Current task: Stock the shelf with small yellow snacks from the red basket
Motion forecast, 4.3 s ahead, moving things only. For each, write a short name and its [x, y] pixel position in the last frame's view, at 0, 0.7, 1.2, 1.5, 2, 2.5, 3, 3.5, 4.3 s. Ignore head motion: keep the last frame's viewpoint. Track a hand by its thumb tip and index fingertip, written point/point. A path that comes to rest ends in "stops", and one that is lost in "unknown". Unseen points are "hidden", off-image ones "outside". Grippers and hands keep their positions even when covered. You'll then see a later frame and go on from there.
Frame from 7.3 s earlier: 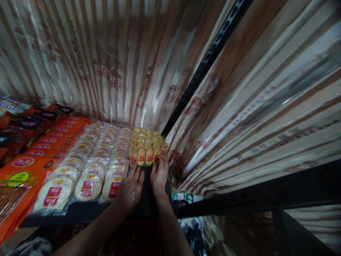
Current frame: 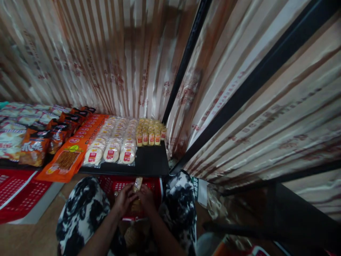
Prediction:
small yellow snack packet: [138, 184] [147, 182] [150, 164] [148, 157] [151, 142] [155, 142] [153, 142] [154, 144] [158, 147]
left hand: [132, 187]/[133, 184] [124, 185]/[131, 179] [131, 170]/[138, 164] [140, 162]/[142, 158] [143, 144]/[143, 141] [155, 147]/[152, 142] [156, 144]/[154, 142] [152, 141]/[152, 144] [159, 152]/[154, 150]
right hand: [136, 190]/[136, 185] [145, 195]/[144, 187] [148, 175]/[149, 169] [147, 166]/[147, 162] [150, 150]/[151, 145] [155, 152]/[156, 146] [155, 153]/[156, 144] [160, 152]/[156, 144] [160, 150]/[163, 142]

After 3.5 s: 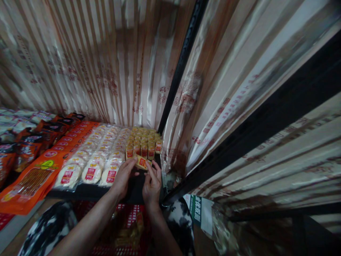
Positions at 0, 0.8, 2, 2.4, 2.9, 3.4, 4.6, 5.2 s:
small yellow snack packet: [142, 163] [147, 165] [158, 153] stops
left hand: [138, 159]/[139, 162] [148, 173]/[144, 169] [154, 160]/[154, 157] [156, 159]/[155, 157] [155, 156]/[153, 157] [153, 155]/[154, 154] [150, 156]/[152, 154] [148, 159]/[152, 156]
right hand: [150, 173]/[145, 163] [151, 169]/[156, 159] [153, 173]/[157, 160] [152, 170]/[156, 159] [151, 167]/[157, 158] [152, 168]/[158, 157] stops

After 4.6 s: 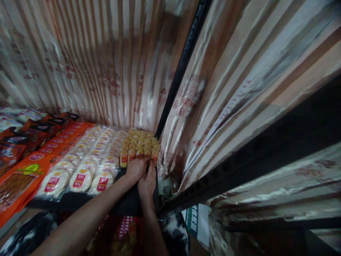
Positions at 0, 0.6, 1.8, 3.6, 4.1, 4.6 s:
left hand: [145, 162]/[148, 159] [144, 165]/[148, 162] [120, 225]/[128, 210] [107, 208]/[111, 214] [111, 209]/[114, 215] [110, 208]/[115, 215]
right hand: [146, 173]/[151, 160] [147, 174]/[151, 161] [126, 215]/[117, 201] unknown

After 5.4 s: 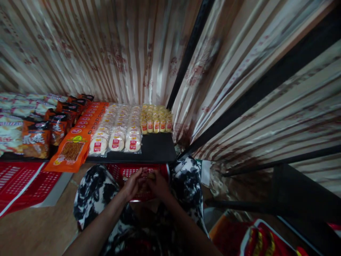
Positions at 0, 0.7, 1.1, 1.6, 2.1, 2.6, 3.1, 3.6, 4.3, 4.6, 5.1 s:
small yellow snack packet: [151, 177] [160, 166] [159, 162] [156, 157] [154, 155] [155, 149] [156, 142] [155, 139] [153, 135] [151, 132] [149, 131]
left hand: [143, 168]/[148, 169] [155, 173]/[154, 167] [152, 172]/[151, 162] [151, 159]/[148, 152] [149, 146]/[147, 140] [153, 140]/[153, 136] [154, 136]/[154, 131] [149, 136]/[150, 132] [150, 140]/[152, 136] stops
right hand: [149, 180]/[149, 174] [162, 162]/[160, 161] [165, 154]/[161, 155] [165, 153]/[161, 155] [159, 156]/[158, 153] [156, 153]/[156, 150] [156, 148]/[157, 146] [154, 144]/[156, 142] [153, 139]/[154, 137] [154, 139]/[152, 136] [154, 139]/[151, 133]

